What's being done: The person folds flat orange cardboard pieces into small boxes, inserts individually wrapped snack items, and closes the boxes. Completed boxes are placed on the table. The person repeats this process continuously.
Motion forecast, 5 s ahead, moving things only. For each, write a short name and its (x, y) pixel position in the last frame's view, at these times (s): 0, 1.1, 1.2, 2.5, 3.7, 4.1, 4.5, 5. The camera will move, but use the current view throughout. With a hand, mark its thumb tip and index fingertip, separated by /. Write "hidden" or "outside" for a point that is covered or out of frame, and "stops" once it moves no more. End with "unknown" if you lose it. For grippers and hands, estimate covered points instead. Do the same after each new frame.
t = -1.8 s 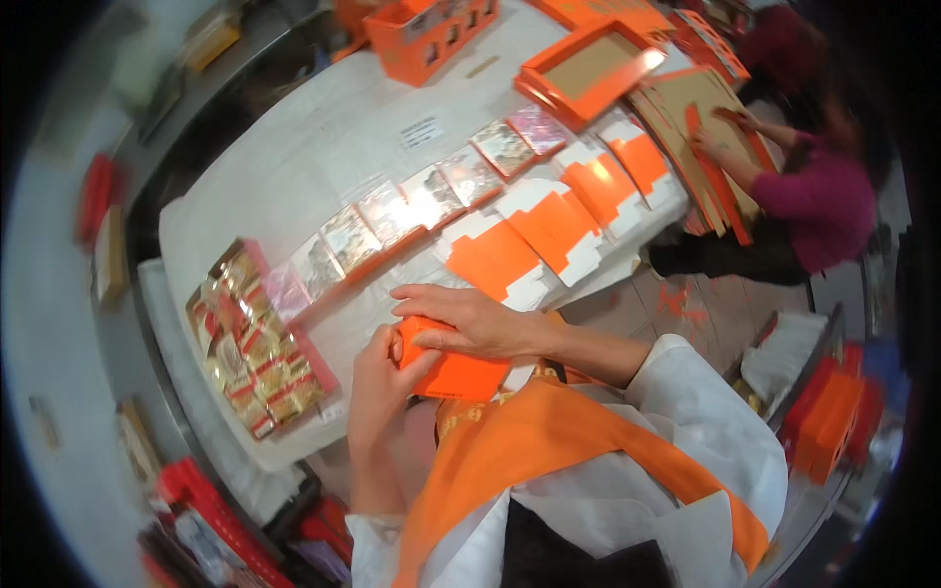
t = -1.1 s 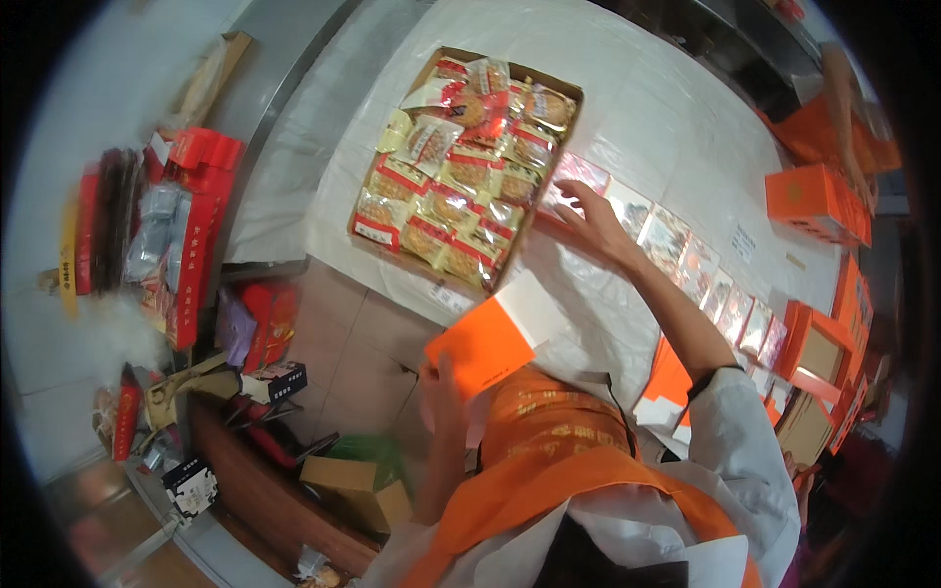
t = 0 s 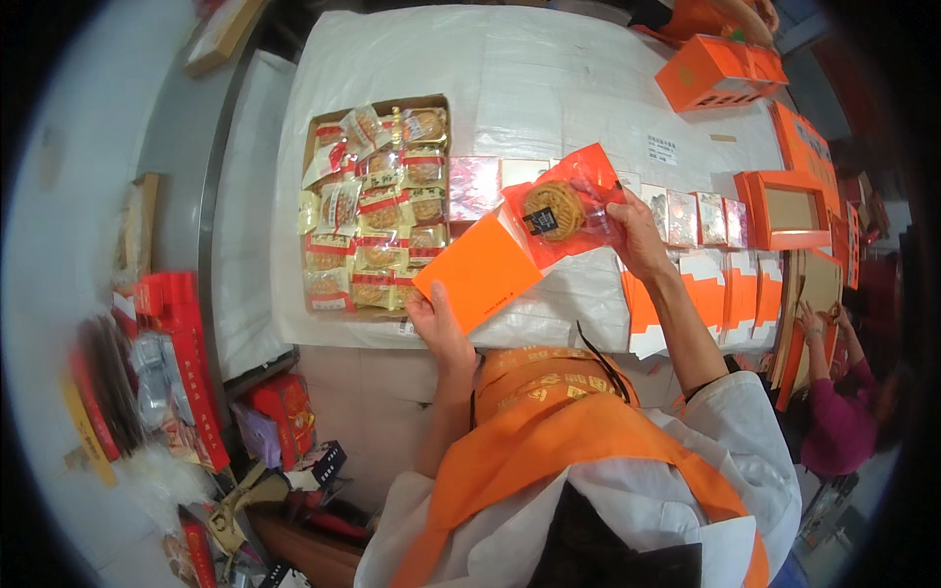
orange box with grey mountain picture: (478, 273) (558, 303) (540, 312) (502, 158) (506, 134) (552, 182) (599, 285) (617, 412)
mooncake in red wrapper: (562, 207) (623, 271) (601, 282) (534, 121) (545, 105) (588, 142) hidden hidden
stack of pink picture boxes: (475, 188) (475, 188) (475, 188) (471, 113) (469, 84) stops
stack of grey mountain picture boxes: (523, 176) (523, 176) (523, 176) hidden (525, 73) (528, 88) stops
stack of tan landscape picture boxes: (576, 193) (576, 193) (576, 193) (578, 153) (571, 86) stops
stack of red sun picture boxes: (620, 201) (620, 201) (620, 201) (621, 162) (615, 97) stops
left hand: (434, 284)/(431, 284) (510, 304)/(502, 280) (495, 310)/(501, 291) (468, 159)/(485, 151) (471, 130)/(483, 128) (509, 190)/(532, 182) (546, 294)/(562, 266) (573, 405)/(583, 353)
right hand: (608, 206)/(590, 184) (606, 280)/(588, 274) (587, 287)/(569, 287) (602, 174)/(579, 177) (596, 123)/(591, 131) (596, 179)/(611, 167) (656, 300)/(659, 280) (658, 404)/(651, 379)

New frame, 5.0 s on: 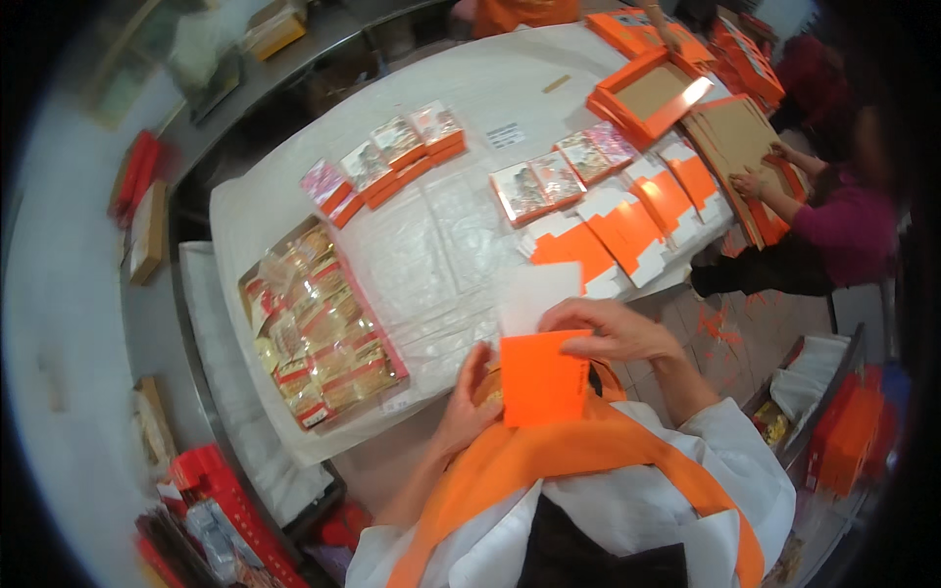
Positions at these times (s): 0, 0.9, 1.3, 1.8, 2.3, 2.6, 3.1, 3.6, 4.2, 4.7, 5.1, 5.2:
orange box with grey mountain picture: (544, 375) (553, 369) (548, 368) (552, 358) (549, 365) (533, 360) (520, 334) (488, 277) (517, 188) stops
left hand: (503, 391)/(492, 344) (523, 343)/(516, 334) (526, 341)/(516, 326) (516, 320)/(522, 308) (518, 336)/(522, 326) (504, 326)/(494, 309) (497, 326)/(508, 311) (475, 290)/(461, 284) (513, 207)/(498, 203) (528, 259)/(521, 260) (571, 278)/(570, 277) (572, 276)/(572, 275)
right hand: (565, 344)/(547, 327) (579, 319)/(579, 307) (567, 329)/(561, 314) (571, 305)/(560, 305) (575, 314)/(561, 315) (550, 319)/(537, 308) (510, 277)/(496, 256) (529, 297)/(527, 279) (546, 209)/(544, 205) (603, 251)/(613, 230) (632, 240)/(634, 237) (647, 229)/(645, 233)

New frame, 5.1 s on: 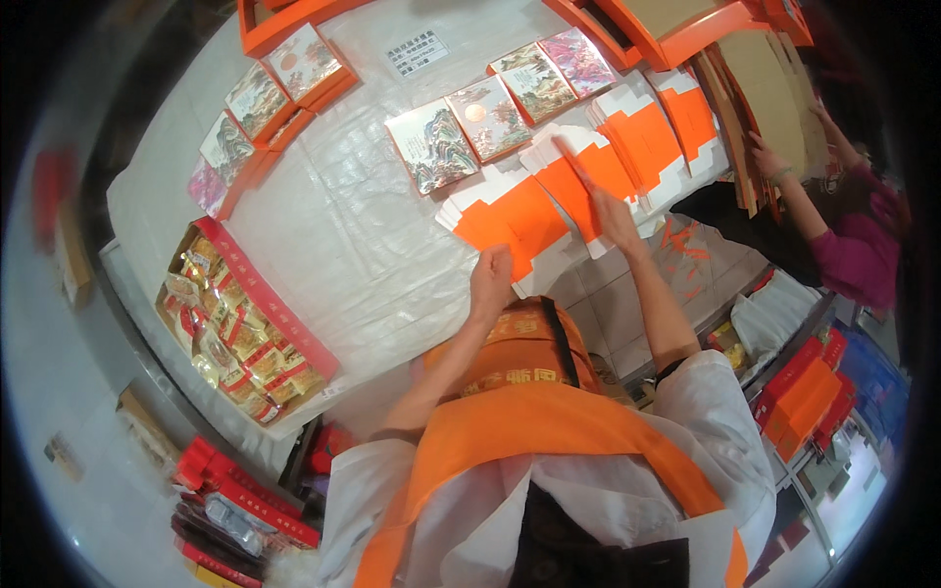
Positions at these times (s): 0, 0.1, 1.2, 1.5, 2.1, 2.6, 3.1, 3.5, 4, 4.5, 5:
orange box with pink picture: (582, 173) (608, 175) (406, 343) (380, 356) (399, 475) (400, 504) (405, 500) (403, 503) (367, 499) (310, 468) (283, 454)
mooncake in gold wrapper: hidden hidden hidden hidden hidden hidden hidden (301, 380) (301, 380) (300, 375) (280, 358)
left hand: (508, 256)/(508, 249) (509, 256)/(509, 248) (371, 343)/(387, 308) (366, 360)/(371, 336) (377, 448)/(347, 395) (360, 450)/(329, 412) (373, 447)/(364, 438) (372, 447)/(381, 430) (366, 463)/(347, 441) (298, 475)/(303, 472) (283, 477)/(285, 465)
right hand: (595, 195)/(598, 185) (616, 183)/(613, 182) (444, 364)/(427, 335) (406, 387)/(397, 374) (414, 422)/(392, 402) (420, 455)/(428, 372) (431, 442)/(417, 439) (430, 441)/(412, 433) (379, 441)/(373, 445) (309, 372)/(294, 351) (285, 356)/(268, 315)

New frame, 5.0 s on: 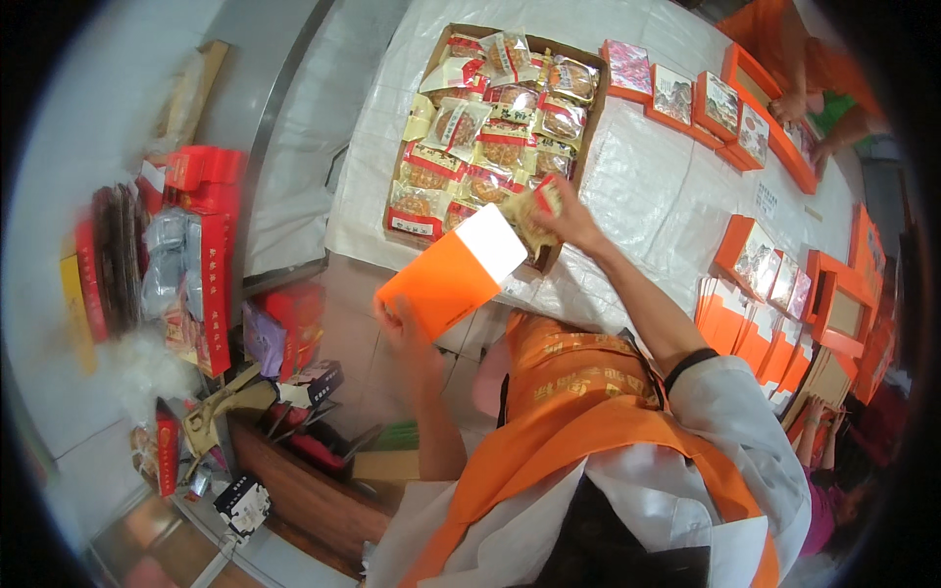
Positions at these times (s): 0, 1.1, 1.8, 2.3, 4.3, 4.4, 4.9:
orange box with pink picture: (445, 279) (731, 413) (730, 422) (731, 416) (804, 302) stops
left hand: (399, 298)/(386, 286) (699, 387)/(704, 343) (719, 393)/(725, 378) (727, 368)/(733, 360) (695, 349)/(685, 339) (690, 349)/(683, 333) (690, 335)/(680, 327)
right hand: (536, 215)/(558, 175) (765, 363)/(764, 347) (743, 398)/(750, 392) (758, 389)/(761, 382) (780, 316)/(791, 310) (720, 346)/(733, 332) (688, 359)/(710, 341)

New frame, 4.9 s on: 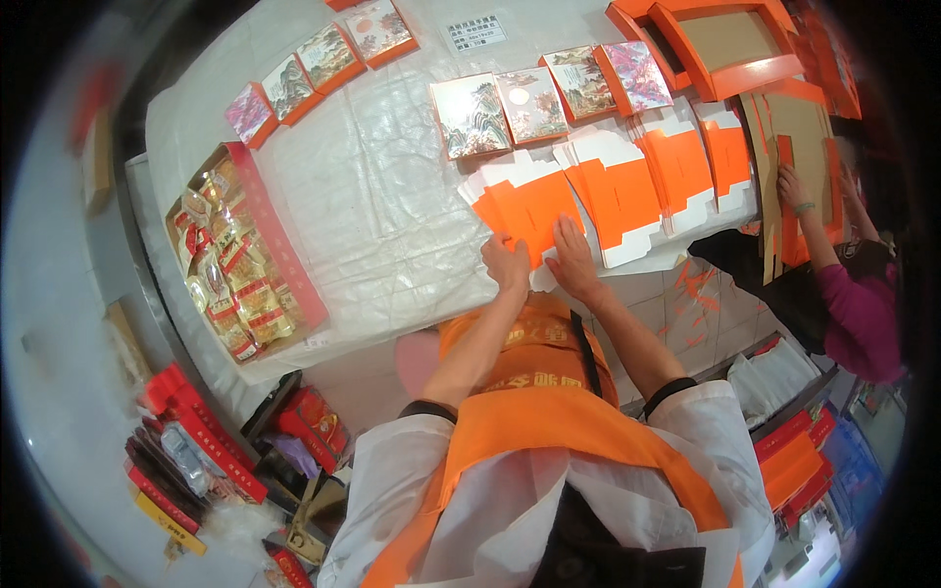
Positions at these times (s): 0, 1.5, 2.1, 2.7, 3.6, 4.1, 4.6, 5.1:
flat orange box with mountain picture: (529, 210) (346, 364) (333, 331) (424, 283) (522, 218) (532, 209) stops
orange box with tan landscape picture: (676, 168) (676, 168) (676, 168) (676, 168) (676, 168) (672, 163) (678, 155) (513, 222)
left hand: (522, 238)/(509, 238) (351, 329)/(371, 309) (313, 359)/(299, 320) (400, 304)/(394, 277) (504, 243)/(476, 230) (552, 236)/(534, 220) (546, 249)/(540, 239) (472, 225)/(491, 204)
right hand: (552, 259)/(557, 222) (394, 384)/(386, 352) (429, 455)/(410, 433) (472, 326)/(480, 281) (648, 186)/(668, 172) (654, 187)/(663, 176) (676, 192)/(680, 186) (551, 293)/(547, 275)

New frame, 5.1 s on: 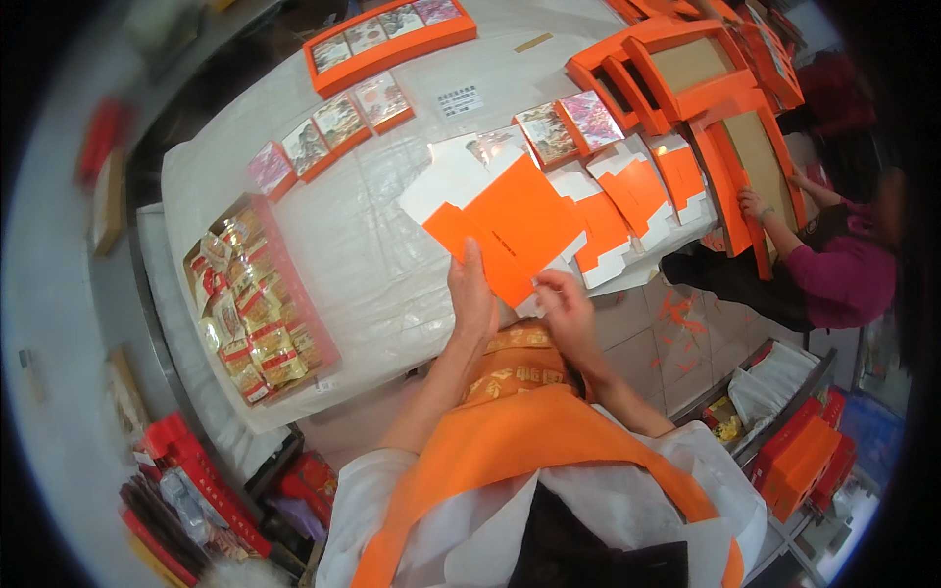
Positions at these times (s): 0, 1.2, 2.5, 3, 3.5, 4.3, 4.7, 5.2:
orange box with tan landscape picture: (504, 228) (486, 347) (491, 404) (352, 438) (296, 485) (263, 401) (297, 352) (492, 393)
mooncake in gold wrapper: hidden hidden hidden (219, 387) (261, 340) (225, 368) hidden hidden
left hand: (472, 241)/(485, 228) (479, 347)/(425, 280) (455, 352)/(465, 339) (368, 400)/(349, 373) (323, 473)/(313, 456) (274, 427)/(268, 419) (296, 376)/(296, 356) (458, 364)/(453, 337)
right hand: (541, 293)/(536, 280) (528, 285)/(513, 251) (534, 322)/(515, 327) (334, 367)/(333, 366) (289, 334)/(268, 339) (262, 335)/(254, 293) (341, 332)/(320, 301) (503, 336)/(496, 324)

